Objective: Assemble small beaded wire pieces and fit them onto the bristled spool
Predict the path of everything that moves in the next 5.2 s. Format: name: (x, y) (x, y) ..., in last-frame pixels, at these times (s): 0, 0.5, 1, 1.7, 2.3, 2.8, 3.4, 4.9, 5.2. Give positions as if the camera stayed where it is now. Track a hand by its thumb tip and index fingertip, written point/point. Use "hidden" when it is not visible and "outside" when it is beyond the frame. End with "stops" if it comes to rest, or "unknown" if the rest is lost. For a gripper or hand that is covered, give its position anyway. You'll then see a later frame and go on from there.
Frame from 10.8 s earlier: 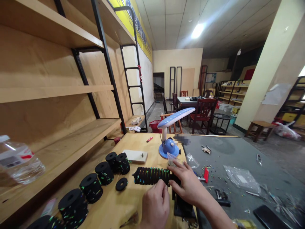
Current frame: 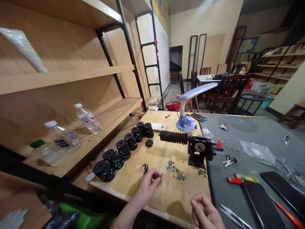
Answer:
wire bundle with orange tip: (159, 181) (141, 214) outside outside (174, 223) (172, 220) (171, 223) stops

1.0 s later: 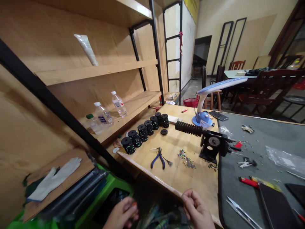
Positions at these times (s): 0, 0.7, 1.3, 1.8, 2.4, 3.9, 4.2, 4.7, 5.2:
wire bundle with orange tip: (133, 205) (180, 196) (180, 193) (179, 191) (178, 193) (180, 194) (178, 194) (176, 195) (175, 194)
left hand: (146, 202)/(142, 205) (186, 200)/(182, 202) (183, 197)/(182, 199) (182, 193)/(180, 199) (181, 194)/(179, 200) (181, 202)/(180, 206) (180, 201)/(180, 204) (179, 199)/(178, 202) (179, 200)/(177, 204)
right hand: (184, 193)/(184, 201) (184, 195)/(184, 204) (185, 193)/(184, 202) (186, 194)/(185, 204) (181, 196)/(183, 208) (184, 192)/(183, 203) (184, 193)/(182, 199) (184, 205)/(185, 199) (183, 209)/(183, 199)

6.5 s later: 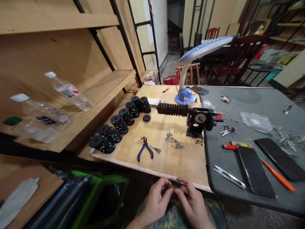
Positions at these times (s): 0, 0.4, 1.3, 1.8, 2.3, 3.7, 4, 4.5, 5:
wire bundle with orange tip: (170, 186) (172, 188) (170, 190) (171, 186) (164, 179) hidden hidden hidden (149, 130)
left hand: (172, 188)/(172, 190) (171, 188)/(172, 192) (173, 194)/(174, 196) (173, 187)/(175, 190) (170, 178)/(168, 181) (166, 179)/(168, 184) (161, 171)/(163, 175) (148, 128)/(149, 127) (142, 135)/(145, 131)
right hand: (177, 188)/(176, 182) (174, 185)/(174, 191) (179, 183)/(179, 190) (177, 186)/(175, 190) (179, 190)/(181, 199) (170, 180)/(166, 174) (172, 177)/(173, 184) (179, 171)/(180, 179) (179, 170)/(179, 178)

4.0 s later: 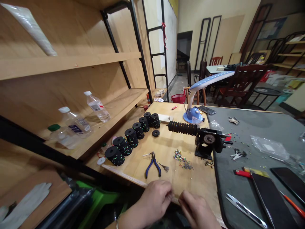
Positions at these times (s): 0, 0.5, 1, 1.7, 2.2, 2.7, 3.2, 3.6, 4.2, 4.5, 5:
wire bundle with white stem: (147, 155) hidden hidden (171, 200) (174, 209) (173, 209) (172, 210) (171, 210) (173, 209) (174, 212) (172, 214)
left hand: (169, 191)/(171, 196) (157, 143)/(158, 142) (151, 150)/(154, 146) (175, 194)/(170, 195) (181, 207)/(178, 208) (179, 205)/(175, 208) (180, 207)/(176, 210) (178, 212)/(175, 213) (182, 214)/(176, 215) outside/(177, 218) (179, 218)/(178, 217)
right hand: (181, 200)/(181, 208) (188, 193)/(189, 204) (188, 193)/(187, 203) (183, 196)/(184, 205) (182, 203)/(184, 214) (177, 206)/(180, 218) (176, 206)/(179, 219) (177, 206)/(179, 216) (181, 201)/(182, 211) (183, 201)/(183, 210) (183, 203)/(183, 213)

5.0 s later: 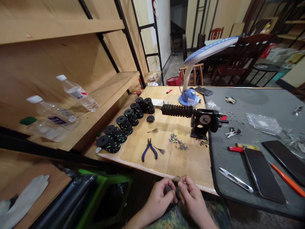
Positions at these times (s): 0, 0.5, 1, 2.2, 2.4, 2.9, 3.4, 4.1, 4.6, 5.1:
wire bundle with white stem: (169, 190) (168, 186) (165, 173) (167, 173) (166, 172) (148, 156) (142, 148) stops
tiny bead piece: hidden hidden hidden hidden hidden hidden hidden hidden (178, 146) (171, 174)
left hand: (176, 193)/(175, 192) (174, 185)/(175, 186) (168, 169)/(171, 172) (176, 171)/(175, 177) (174, 171)/(175, 177) (152, 154)/(153, 156) (144, 148)/(144, 143) (179, 148)/(182, 149) (176, 148)/(178, 150) (172, 172)/(169, 172)
right hand: (179, 180)/(179, 188) (175, 184)/(177, 190) (179, 187)/(182, 194) (178, 172)/(174, 167) (174, 172)/(173, 174) (179, 168)/(183, 174) (185, 167)/(185, 174) (195, 173)/(194, 180) (194, 174)/(193, 182) (174, 175)/(177, 182)

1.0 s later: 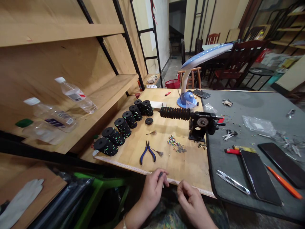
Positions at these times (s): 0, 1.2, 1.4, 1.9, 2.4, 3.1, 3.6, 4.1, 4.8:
wire bundle with white stem: (163, 176) (165, 176) (164, 175) (146, 158) (140, 150) stops
tiny bead piece: hidden hidden hidden hidden hidden hidden (176, 148) (169, 177) (164, 177)
left hand: (166, 172)/(168, 175) (173, 174)/(173, 180) (172, 174)/(172, 180) (150, 156)/(151, 158) (142, 151)/(142, 145) (177, 150)/(180, 151) (174, 151)/(176, 152) (170, 174)/(167, 175) (163, 176)/(161, 176)
right hand: (177, 190)/(180, 198) (175, 175)/(172, 169) (171, 175)/(171, 177) (177, 170)/(181, 177) (183, 170)/(183, 177) (193, 175)/(192, 182) (191, 177)/(191, 185) (172, 177)/(175, 185) (165, 180)/(168, 187)

